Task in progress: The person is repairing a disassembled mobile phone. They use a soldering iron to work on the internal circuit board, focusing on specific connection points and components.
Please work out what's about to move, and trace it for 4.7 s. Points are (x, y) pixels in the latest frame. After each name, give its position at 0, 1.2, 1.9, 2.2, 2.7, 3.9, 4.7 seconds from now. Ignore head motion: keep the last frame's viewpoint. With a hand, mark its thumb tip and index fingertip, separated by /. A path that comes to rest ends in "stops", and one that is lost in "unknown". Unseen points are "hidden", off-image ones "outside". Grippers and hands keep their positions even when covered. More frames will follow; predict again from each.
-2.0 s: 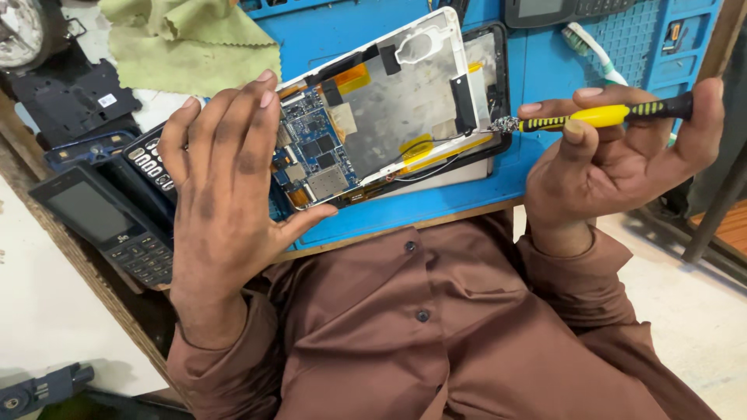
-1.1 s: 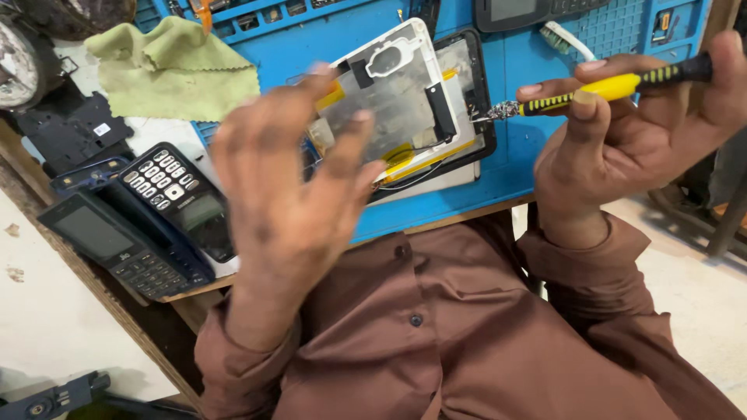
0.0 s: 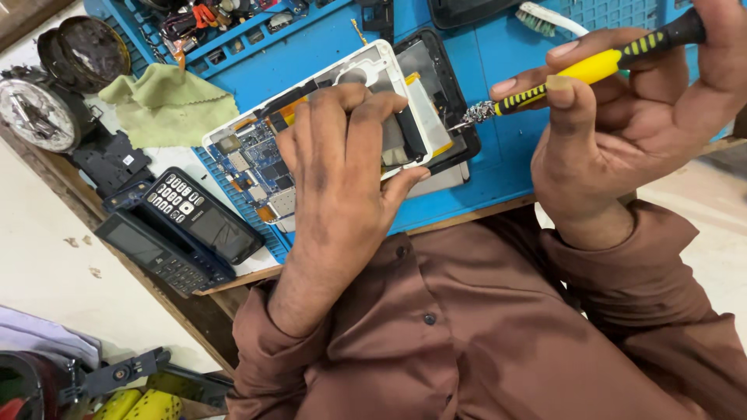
yellow and black screwdriver: (584, 70) (580, 74) (571, 76) (557, 86) (528, 92) (537, 74) (533, 69)
white tablet frame with circuit board: (315, 138) (323, 129) (321, 128) (321, 131) (311, 138) (301, 142) (299, 144)
left hand: (428, 180)/(396, 101) (432, 177)/(416, 119) (432, 159)/(406, 114) (413, 162)/(392, 107) (393, 153)/(381, 116) (384, 139)/(373, 119) (382, 132)/(371, 125)
right hand: (564, 84)/(695, 16) (565, 76)/(687, 9) (551, 82)/(665, 23) (530, 93)/(643, 39) (503, 89)/(602, 52) (519, 75)/(609, 40) (521, 86)/(615, 38)

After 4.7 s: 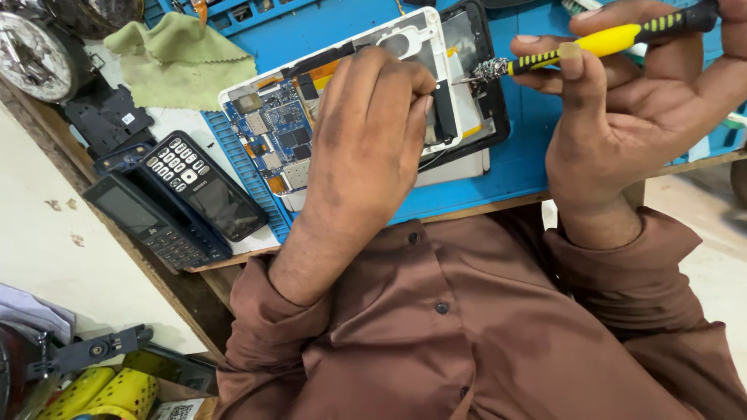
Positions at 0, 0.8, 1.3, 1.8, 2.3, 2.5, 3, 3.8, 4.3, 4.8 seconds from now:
yellow and black screwdriver: (595, 44) (580, 40) (592, 53) (584, 64) (575, 70) (599, 64) (578, 59) (596, 47) (605, 67) (618, 77)
white tablet frame with circuit board: (338, 108) (332, 105) (333, 105) (333, 104) (335, 103) (337, 105) (342, 106) (351, 98) (383, 76) (401, 70)
left hand: (426, 103)/(419, 93) (426, 99)/(417, 89) (428, 117)/(414, 101) (428, 132)/(413, 104) (428, 130)/(415, 101) (437, 155)/(422, 112) (435, 155)/(432, 70) (444, 149)/(447, 69) (452, 143)/(458, 59) (467, 136)/(469, 74)
right hand: (577, 64)/(695, 12) (566, 40)/outside (569, 69)/(681, 14) (561, 70)/(659, 23) (555, 68)/(652, 30) (565, 67)/(657, 27) (567, 76)/(670, 15) (577, 42)/outside (585, 67)/outside (587, 75)/(586, 66)

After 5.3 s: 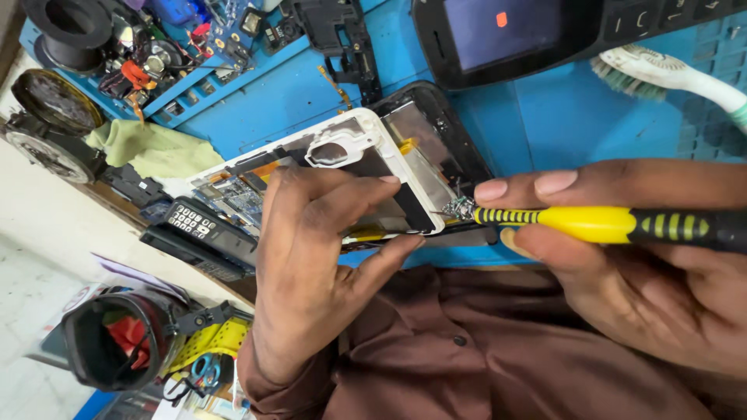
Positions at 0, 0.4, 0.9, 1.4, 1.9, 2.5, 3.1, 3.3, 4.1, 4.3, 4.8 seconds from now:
yellow and black screwdriver: (584, 224) (578, 229) (567, 230) (593, 208) (591, 195) (594, 183) (647, 153) (641, 145) (596, 142) (583, 149) (583, 161)
white tablet frame with circuit board: (317, 184) (323, 179) (327, 182) (322, 187) (310, 189) (292, 202) (268, 219) (260, 221) (276, 216) (278, 216) (283, 215)
left hand: (417, 236)/(382, 180) (418, 236)/(386, 177) (425, 242)/(392, 180) (410, 247)/(380, 186) (405, 240)/(403, 205) (379, 229)/(350, 207) (346, 231)/(328, 224) (353, 228)/(332, 220) (374, 204)/(346, 211) (373, 200)/(346, 216) (361, 206)/(343, 206)
right hand: (543, 219)/(549, 169) (579, 244)/(544, 206) (546, 250)/(549, 193) (554, 199)/(567, 170) (542, 201)/(542, 173) (579, 207)/(574, 183) (662, 168)/(624, 178) (649, 159)/(611, 160) (591, 169)/outside (581, 166)/(744, 102) (573, 165)/(708, 96)

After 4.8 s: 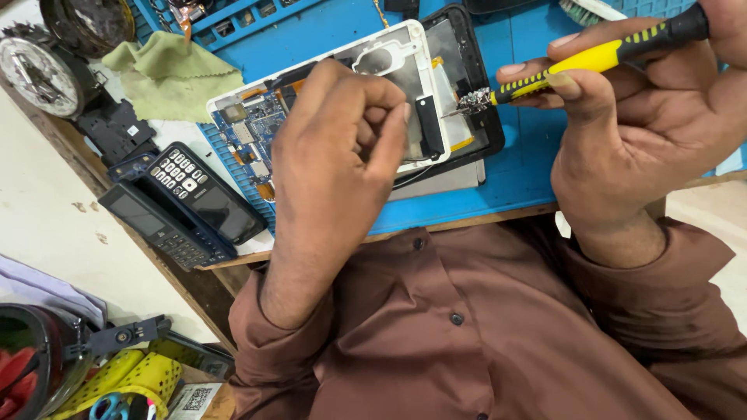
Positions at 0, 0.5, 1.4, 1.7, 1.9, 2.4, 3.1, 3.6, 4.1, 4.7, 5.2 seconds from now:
yellow and black screwdriver: (581, 63) (573, 70) (582, 75) (584, 76) (587, 76) (591, 77) (583, 80) stops
left hand: (403, 110)/(391, 104) (416, 117)/(397, 114) (419, 119)/(403, 126) (419, 125)/(405, 129) (416, 128)/(402, 131) (424, 129)/(409, 132) (424, 128)/(411, 129) (424, 142)/(414, 131) (423, 147)/(411, 136) (428, 147)/(415, 128) (428, 149)/(420, 140)
right hand: (578, 60)/(660, 2) (572, 76)/(671, 9) (580, 89)/(602, 58) (583, 95)/(666, 23) (586, 86)/(676, 17) (586, 93)/(585, 75) (580, 84)/(702, 12) (586, 96)/(562, 98) (583, 98)/(569, 86) (580, 96)/(555, 101) (578, 85)/(558, 94)

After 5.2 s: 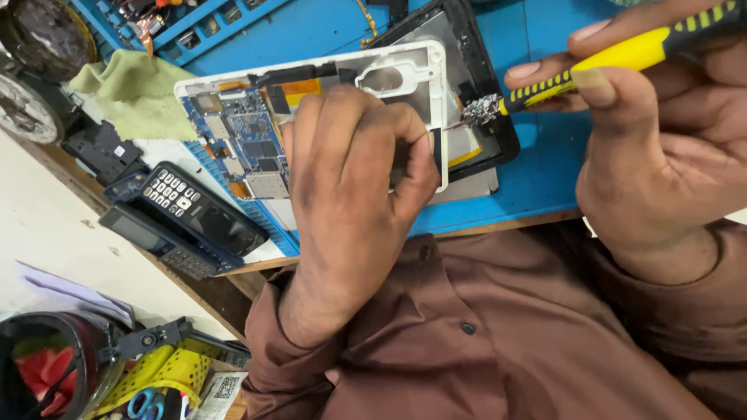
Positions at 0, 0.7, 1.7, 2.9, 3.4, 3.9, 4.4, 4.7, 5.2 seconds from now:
yellow and black screwdriver: (616, 60) (613, 55) (616, 52) (619, 38) (614, 45) (621, 50) (627, 49) (619, 49) (612, 63)
white tablet frame with circuit board: (317, 124) (325, 124) (317, 117) (327, 102) (332, 105) (329, 99) (337, 97) (332, 98) (323, 103)
left hand: (428, 143)/(417, 136) (425, 159)/(416, 146) (423, 166)/(417, 131) (411, 177)/(415, 156) (412, 192)/(407, 178) (431, 163)/(424, 147) (431, 155)/(427, 139) (432, 156)/(427, 140) (437, 146)/(426, 132)
right hand: (605, 65)/(581, 73) (602, 81)/(582, 76) (603, 86)/(571, 84) (611, 87)/(564, 82) (600, 90)/(552, 76) (602, 84)/(558, 75) (604, 85)/(568, 72) (602, 84)/(572, 71) (593, 92)/(572, 82)

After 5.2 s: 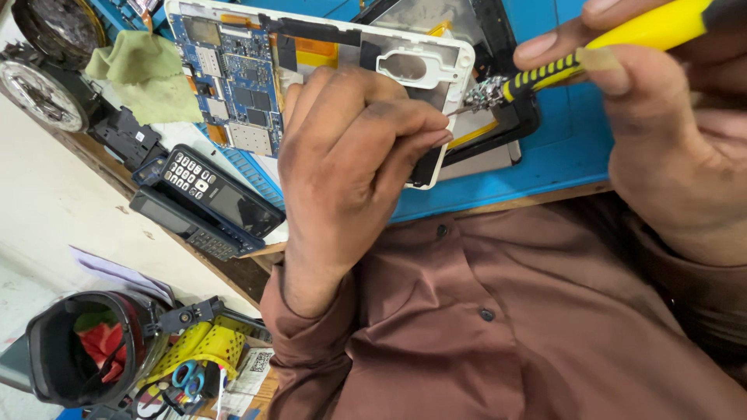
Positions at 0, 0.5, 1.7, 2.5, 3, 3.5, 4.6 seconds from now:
yellow and black screwdriver: (644, 31) (666, 22) (647, 1) (638, 16) outside (637, 10) (585, 112)
white tablet frame with circuit board: (317, 91) (321, 95) (312, 109) (295, 115) (293, 116) (302, 111) (299, 107)
left hand: (442, 134)/(429, 119) (418, 132)/(410, 114) (380, 133)/(392, 117) (415, 165)/(393, 154) (412, 167)/(392, 159) (422, 156)/(403, 152) (411, 167)/(396, 157)
right hand: (621, 67)/(596, 56) (615, 68)/(595, 54) (623, 46)/(612, 39) (604, 37)/(606, 28) (629, 35)/outside (621, 36)/outside (582, 92)/outside

